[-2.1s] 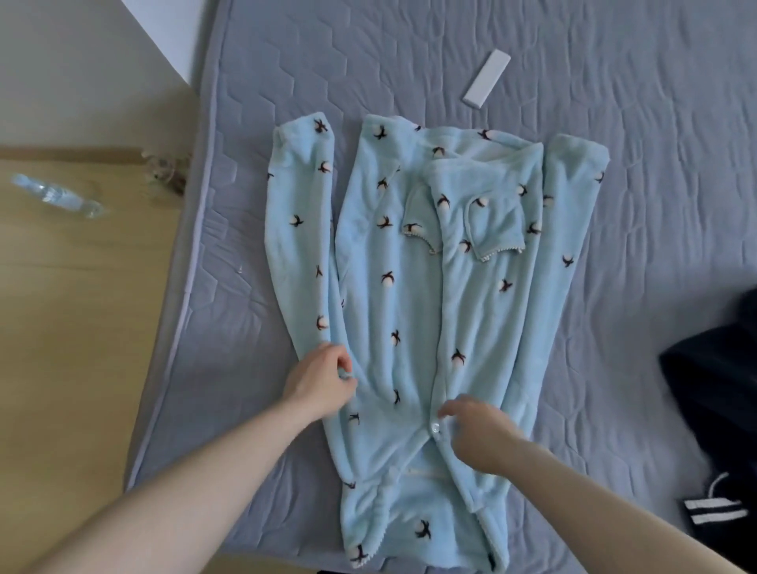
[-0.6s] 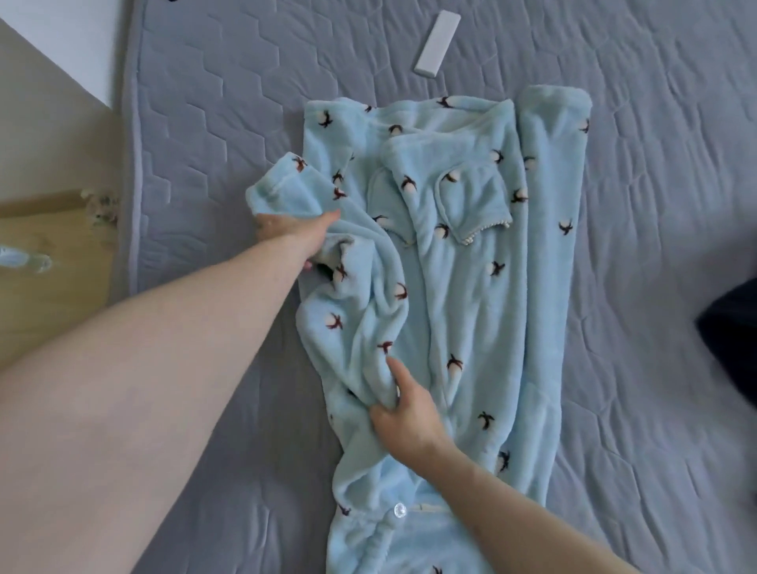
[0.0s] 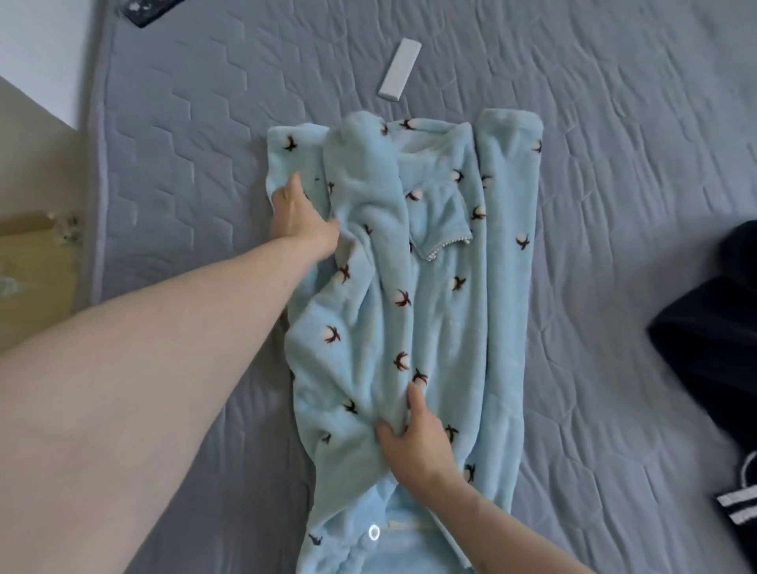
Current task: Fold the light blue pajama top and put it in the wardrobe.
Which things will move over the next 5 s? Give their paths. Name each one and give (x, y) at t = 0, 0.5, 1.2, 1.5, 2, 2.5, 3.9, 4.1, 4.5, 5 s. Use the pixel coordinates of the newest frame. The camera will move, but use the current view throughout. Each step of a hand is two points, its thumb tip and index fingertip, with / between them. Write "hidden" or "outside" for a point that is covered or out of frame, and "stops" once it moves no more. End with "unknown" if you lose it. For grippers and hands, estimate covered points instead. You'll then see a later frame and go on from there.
light blue pajama top: (405, 325) (406, 327) (405, 334) (407, 328) (408, 319) (391, 328) (398, 360) (398, 367) (403, 438) (386, 353)
left hand: (336, 214)/(300, 178) (385, 319)/(377, 282) (566, 421)/(537, 395) (526, 412)/(545, 407) (504, 375)/(492, 347) (339, 379)/(338, 358) (338, 542)/(336, 533) (333, 569)/(336, 566) outside (301, 455)/(320, 420)
right hand: (379, 421)/(390, 393) (505, 302)/(553, 290) (574, 363)/(581, 348) (575, 277)/(567, 304) (552, 187)/(551, 127) (414, 303)/(432, 260) (466, 545)/(468, 526) outside/(478, 568) outside (512, 428)/(485, 391)

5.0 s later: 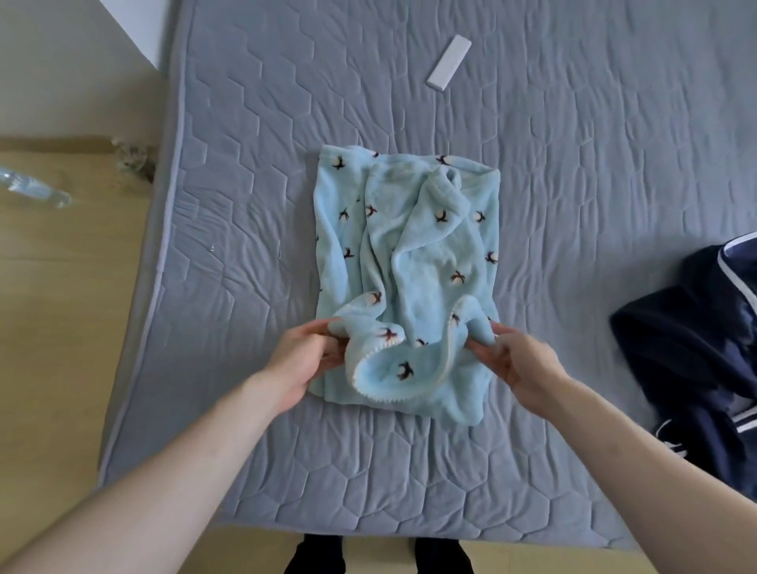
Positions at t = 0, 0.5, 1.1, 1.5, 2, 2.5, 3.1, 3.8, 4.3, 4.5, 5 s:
light blue pajama top: (408, 290) (406, 281) (404, 285) (405, 286) (407, 289) (410, 278) (407, 351) (401, 345) (404, 358) (403, 357) (403, 343)
left hand: (337, 350)/(353, 329) (340, 279)/(336, 288) (363, 275)/(341, 264) (372, 269)/(330, 247) (383, 185)/(338, 183) (346, 221)/(336, 194) (322, 405)/(343, 379) (368, 351)/(327, 337) (323, 348)/(310, 381) (336, 360)/(313, 362) (359, 315)/(327, 305)
right hand: (490, 356)/(475, 330) (476, 284)/(483, 297) (456, 291)/(469, 283) (450, 268)/(474, 267) (432, 198)/(469, 192) (472, 244)/(493, 172) (491, 410)/(461, 369) (431, 355)/(465, 342) (490, 382)/(501, 404) (471, 381)/(483, 364) (454, 327)/(488, 317)

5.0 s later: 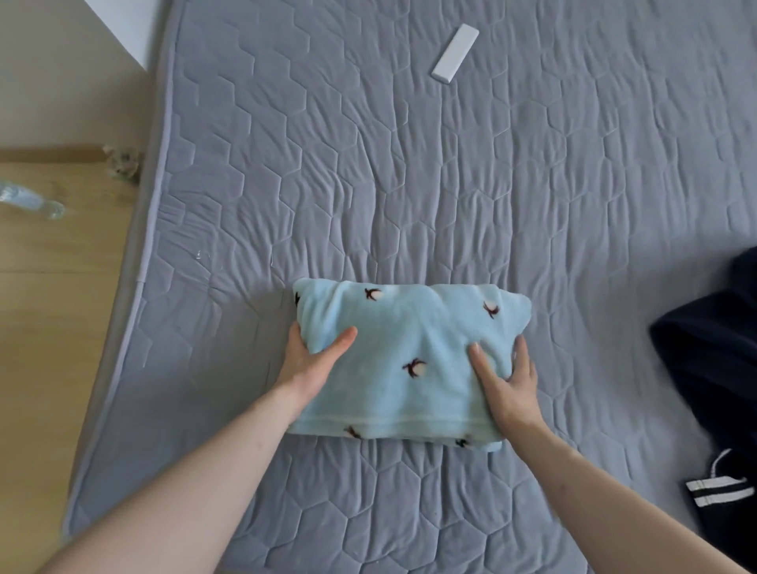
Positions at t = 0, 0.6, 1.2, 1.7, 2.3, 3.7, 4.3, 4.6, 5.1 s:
light blue pajama top: (409, 362) (477, 536) hidden hidden hidden hidden hidden hidden hidden
left hand: (356, 330)/(321, 318) (362, 437)/(319, 392) unknown
right hand: (469, 344)/(508, 331) (535, 474)/(536, 416) unknown

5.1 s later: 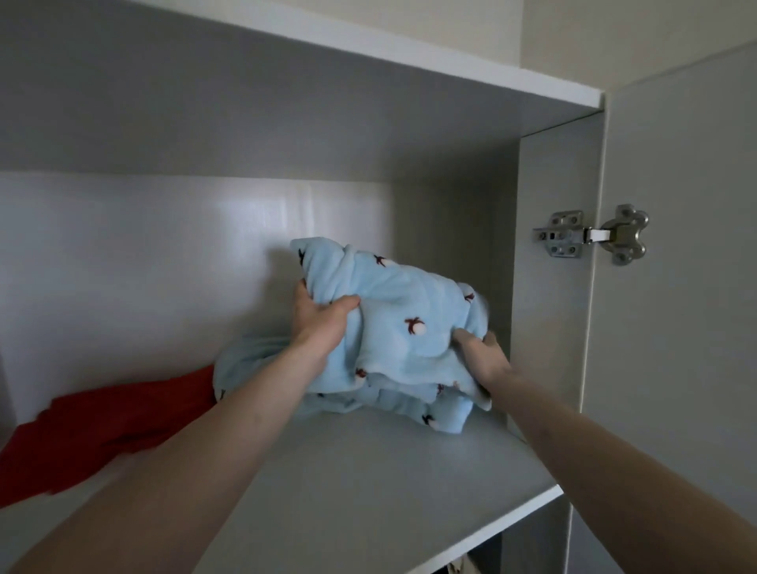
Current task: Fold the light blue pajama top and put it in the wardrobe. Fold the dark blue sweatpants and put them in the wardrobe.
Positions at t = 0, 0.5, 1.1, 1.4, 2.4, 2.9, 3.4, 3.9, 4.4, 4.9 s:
light blue pajama top: (395, 331) (426, 288) (441, 322) (435, 323) (432, 348) hidden hidden hidden hidden hidden
left hand: (357, 293)/(320, 280) (401, 272)/(378, 270) (400, 328)/(395, 331) (386, 380)/(373, 358) (538, 552)/(559, 474) unknown
right hand: (452, 331)/(467, 333) (457, 301)/(465, 285) (415, 342)/(447, 333) (418, 346)/(447, 336) outside/(633, 514) unknown

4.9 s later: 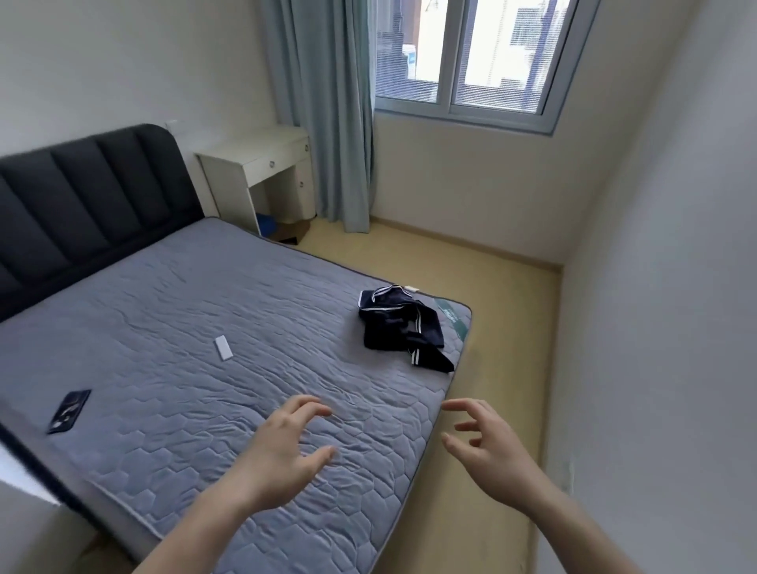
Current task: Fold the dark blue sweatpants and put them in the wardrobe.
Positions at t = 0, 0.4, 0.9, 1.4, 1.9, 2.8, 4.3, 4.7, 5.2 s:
dark blue striped sweatpants: (394, 335) (394, 335) (394, 335) (394, 335) (394, 335) (441, 326) (357, 338) (345, 329) (371, 361)
left hand: (338, 447)/(335, 415) (365, 355)/(362, 340) (390, 311)/(384, 305) (393, 308)/(389, 303) (389, 347)/(386, 343) (403, 315)/(407, 299) (414, 357)/(386, 348) (336, 340)/(340, 343) (376, 285)/(370, 290)
right hand: (440, 433)/(439, 409) (446, 350)/(444, 335) (442, 313)/(439, 306) (439, 318)/(432, 315) (418, 346)/(417, 345) (435, 264)/(437, 260) (351, 287)/(345, 291) (373, 262)/(363, 263) (374, 303)/(343, 286)

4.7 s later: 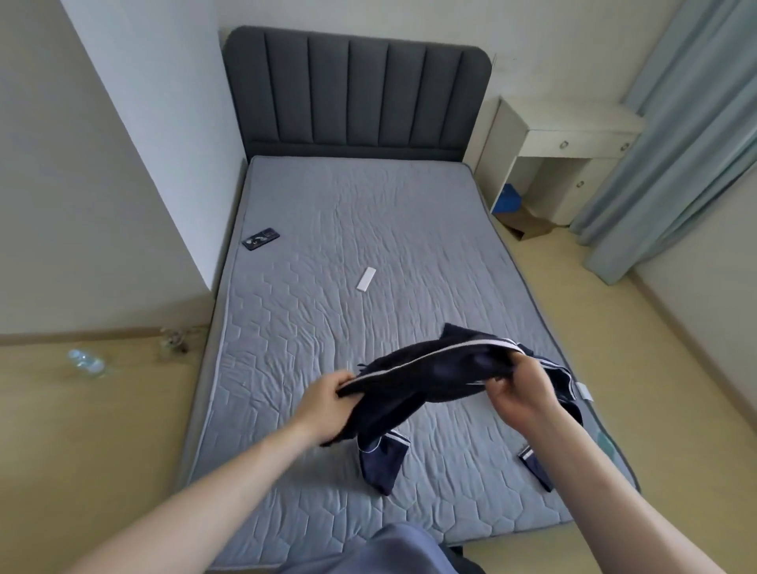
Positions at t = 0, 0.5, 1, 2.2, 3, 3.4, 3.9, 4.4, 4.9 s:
dark blue striped sweatpants: (408, 381) (378, 449) (393, 425) (379, 412) (404, 127) (386, 303) (371, 411) (369, 422) (391, 396)
left hand: (360, 391)/(356, 399) (433, 395)/(426, 390) (379, 477)/(366, 436) (335, 360)/(323, 361) outside (355, 314)/(337, 315) (348, 504)/(344, 502) (341, 495)/(322, 506) (409, 463)/(404, 432)
right hand: (495, 352)/(483, 339) (424, 406)/(412, 347) (434, 403)/(428, 396) (443, 359)/(462, 377) (539, 45)/(525, 35) (450, 316)/(442, 307) (421, 494)/(412, 481) (423, 506)/(411, 501) (446, 476)/(431, 471)

